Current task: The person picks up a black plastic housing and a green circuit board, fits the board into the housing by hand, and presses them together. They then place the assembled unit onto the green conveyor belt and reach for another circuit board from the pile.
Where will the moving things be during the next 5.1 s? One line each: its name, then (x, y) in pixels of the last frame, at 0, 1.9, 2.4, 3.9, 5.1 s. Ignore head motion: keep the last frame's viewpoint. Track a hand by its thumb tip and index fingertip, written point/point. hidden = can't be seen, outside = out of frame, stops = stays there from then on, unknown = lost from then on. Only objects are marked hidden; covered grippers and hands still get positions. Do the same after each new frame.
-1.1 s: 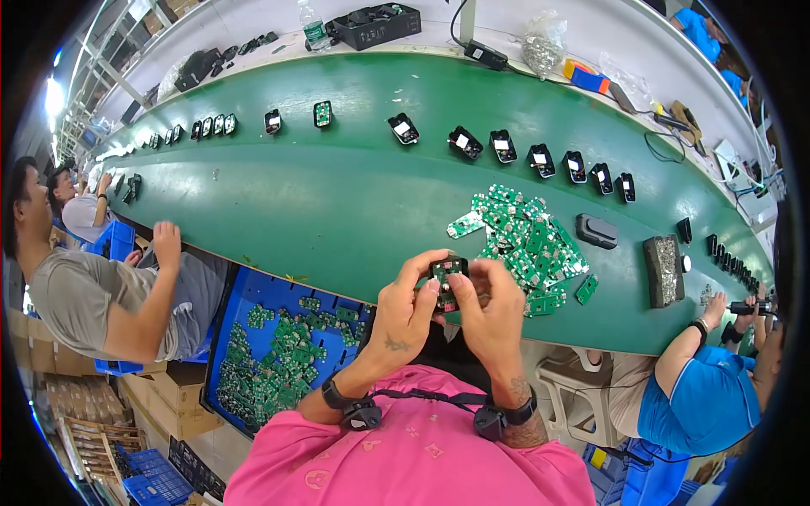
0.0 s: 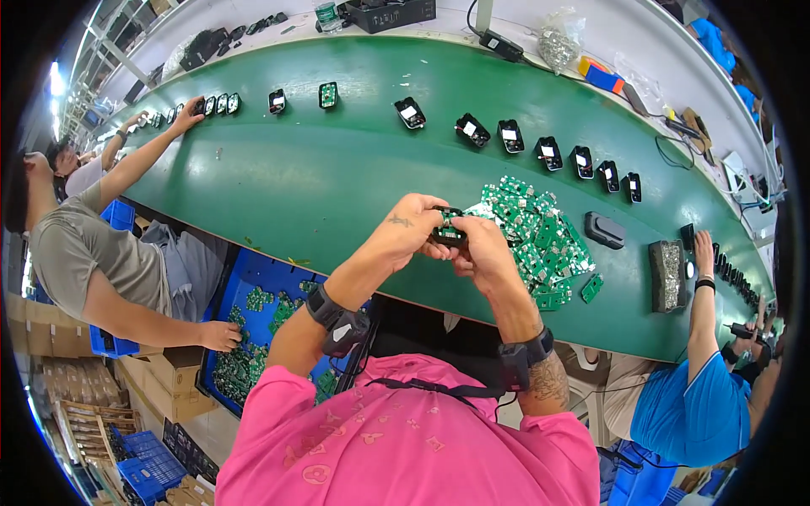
black housing with green circuit board: (448, 228) (317, 92) (310, 108) (428, 231) (398, 212)
left hand: (442, 220)/(454, 214) (326, 110)/(318, 85) (311, 115)/(310, 98) (421, 215)/(430, 213) (408, 236)/(393, 171)
right hand: (454, 217)/(447, 234) (404, 249)/(410, 242) (402, 246)/(407, 242) (439, 229)/(433, 212) (411, 212)/(414, 193)

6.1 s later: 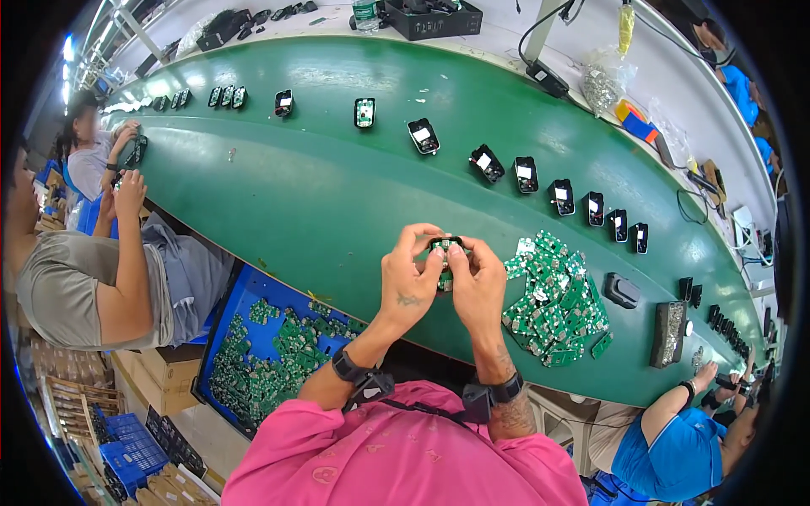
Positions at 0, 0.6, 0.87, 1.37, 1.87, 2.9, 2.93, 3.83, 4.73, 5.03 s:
black housing with green circuit board: (445, 259) (444, 248) (448, 261) (449, 284) (440, 275) (309, 108) (309, 108) (301, 106) stops
black plastic housing: (423, 137) (423, 137) (423, 137) (423, 137) (423, 137) (423, 137) (423, 137) (435, 287) (438, 280) (438, 280)
green circuit board: hidden hidden hidden hidden hidden hidden hidden (498, 272) (440, 309) (436, 321)
left hand: (436, 246)/(436, 231) (440, 284)/(441, 207) (432, 286)/(448, 243) (431, 297)/(451, 272) (427, 252)/(445, 249) (316, 133)/(314, 96) (315, 134)/(313, 96) (434, 311)/(452, 259) (412, 332)/(410, 314) (413, 316)/(411, 299)
right hand: (455, 248)/(454, 240) (453, 250)/(456, 233) (454, 280)/(467, 248) (459, 299)/(467, 276) (448, 259)/(440, 269) (405, 264)/(412, 258) (404, 265)/(411, 260) (521, 280)/(511, 260) (454, 316)/(453, 309) (454, 326)/(452, 319)

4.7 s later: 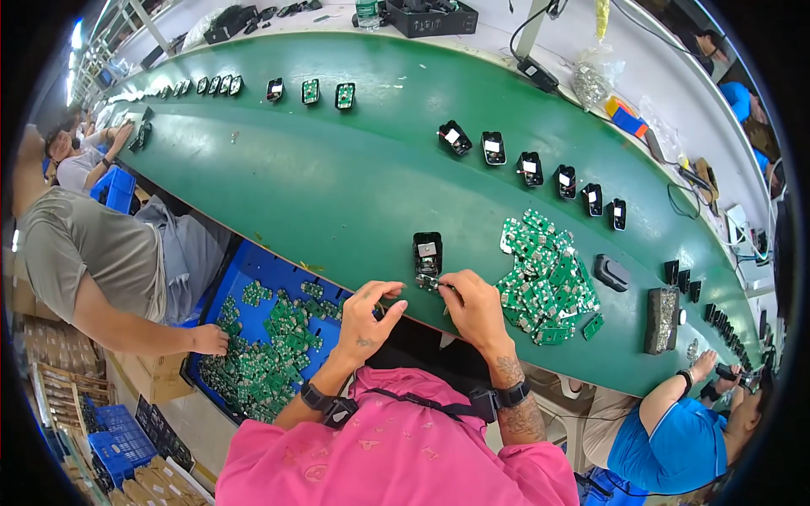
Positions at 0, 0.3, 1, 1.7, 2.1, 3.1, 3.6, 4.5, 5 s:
black plastic housing: (428, 253) (428, 253) (431, 249) (421, 244) (424, 242) (449, 295) (457, 297) stops
green circuit board: (430, 282) (426, 294) (449, 239) (457, 210) (422, 202) (492, 269) (455, 306) (456, 306) (451, 299)
left hand: (402, 304)/(400, 286) (404, 288)/(402, 271) (442, 282)/(445, 269) (442, 270)/(446, 251) (442, 271)/(444, 265) (454, 302)/(451, 297) (452, 311)/(453, 301) (454, 312)/(455, 301) (443, 315)/(448, 274)
right hand: (443, 289)/(443, 282) (444, 299)/(442, 292) (458, 241)/(455, 238) (467, 214)/(461, 212) (429, 203)/(422, 206) (503, 276)/(503, 263) (471, 306)/(474, 296) (471, 302)/(472, 297) (465, 298)/(472, 293)

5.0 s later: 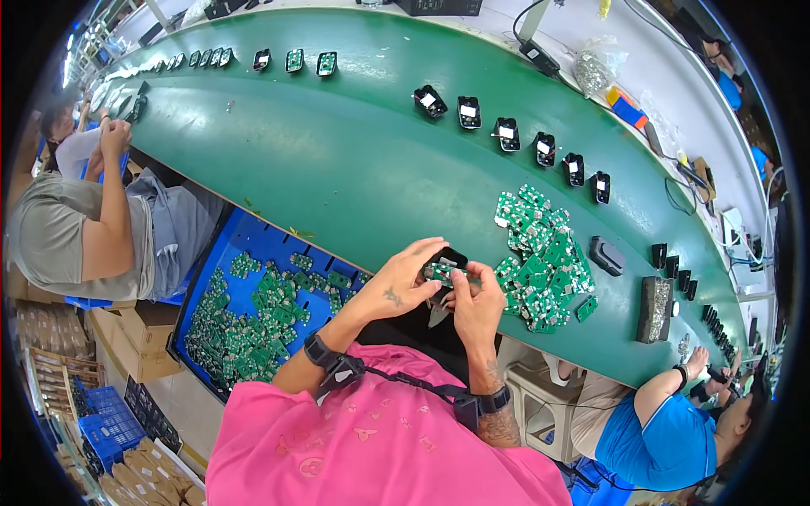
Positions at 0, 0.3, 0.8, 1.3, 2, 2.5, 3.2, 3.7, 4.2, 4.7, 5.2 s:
black plastic housing: (447, 266) (449, 268) (463, 260) (476, 270) (488, 278) (478, 278) (490, 291) (477, 286) (494, 303) (506, 307) (528, 313)
green circuit board: (442, 272) (444, 272) (462, 273) (475, 289) (485, 294) (471, 302) (483, 314) (472, 300) (489, 319) (503, 338) (521, 324)
left hand: (434, 288)/(440, 246) (437, 280)/(447, 248) (445, 280)/(451, 236) (446, 289)/(459, 240) (445, 291)/(481, 253) (448, 290)/(470, 246) (451, 294)/(479, 254) (447, 287)/(453, 243) (462, 315)/(469, 254) (475, 307)/(484, 254) (466, 286)/(492, 244)
right hand: (456, 271)/(464, 267) (462, 270)/(468, 266) (467, 280)/(471, 281) (473, 291)/(475, 289) (476, 296)/(476, 291) (474, 295)/(477, 296) (479, 300)/(481, 299) (472, 290)/(476, 291) (495, 291)/(491, 300) (500, 294)/(491, 310) (504, 288)/(497, 292)

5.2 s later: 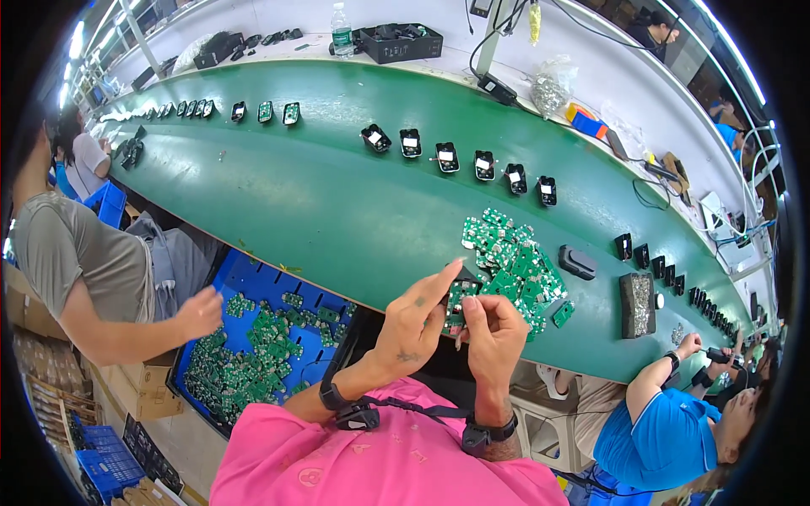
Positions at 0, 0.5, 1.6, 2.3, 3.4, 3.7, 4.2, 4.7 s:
black plastic housing: (463, 293) (456, 295) (425, 257) (406, 234) (310, 118) stops
green circuit board: (461, 305) (456, 297) (426, 257) (407, 234) (310, 118) stops
black plastic housing: (410, 143) (410, 143) (410, 143) (410, 143) (390, 133) (438, 269) (441, 281) (441, 281)
green circuit board: hidden hidden hidden hidden hidden hidden (521, 316) (448, 319)
left hand: (435, 300)/(452, 259) (439, 309)/(453, 271) (416, 248)/(424, 254) (404, 247)/(404, 199) (393, 159)/(382, 127) (430, 295)/(425, 241) (435, 312)/(422, 256) (439, 327)/(440, 324)
right hand: (470, 298)/(466, 304) (462, 295)/(464, 308) (433, 248)/(421, 249) (408, 236)/(419, 218) (495, 335)/(554, 318) (473, 299)/(530, 274) (509, 313)/(527, 303) (446, 343)/(462, 323)

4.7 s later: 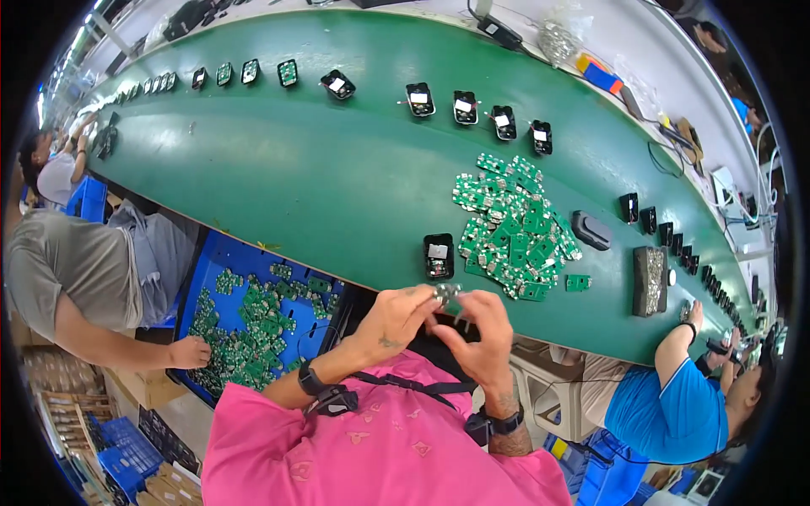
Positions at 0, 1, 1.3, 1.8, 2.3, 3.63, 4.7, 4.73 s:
green circuit board: (445, 296) (441, 265) (430, 252) (430, 258) (440, 264) (442, 274) (437, 277) (437, 278)
left hand: (435, 306)/(438, 300) (418, 277)/(412, 235) (430, 264)/(432, 226) (431, 273)/(438, 232) (428, 276)/(425, 222) (427, 286)/(440, 234) (425, 288)/(429, 232) (425, 288)/(429, 233)
right hand: (444, 322)/(461, 301) (456, 265)/(460, 269) (448, 258)/(451, 261) (441, 257)/(440, 255) (445, 278)/(444, 281) (446, 291)/(448, 289) stops

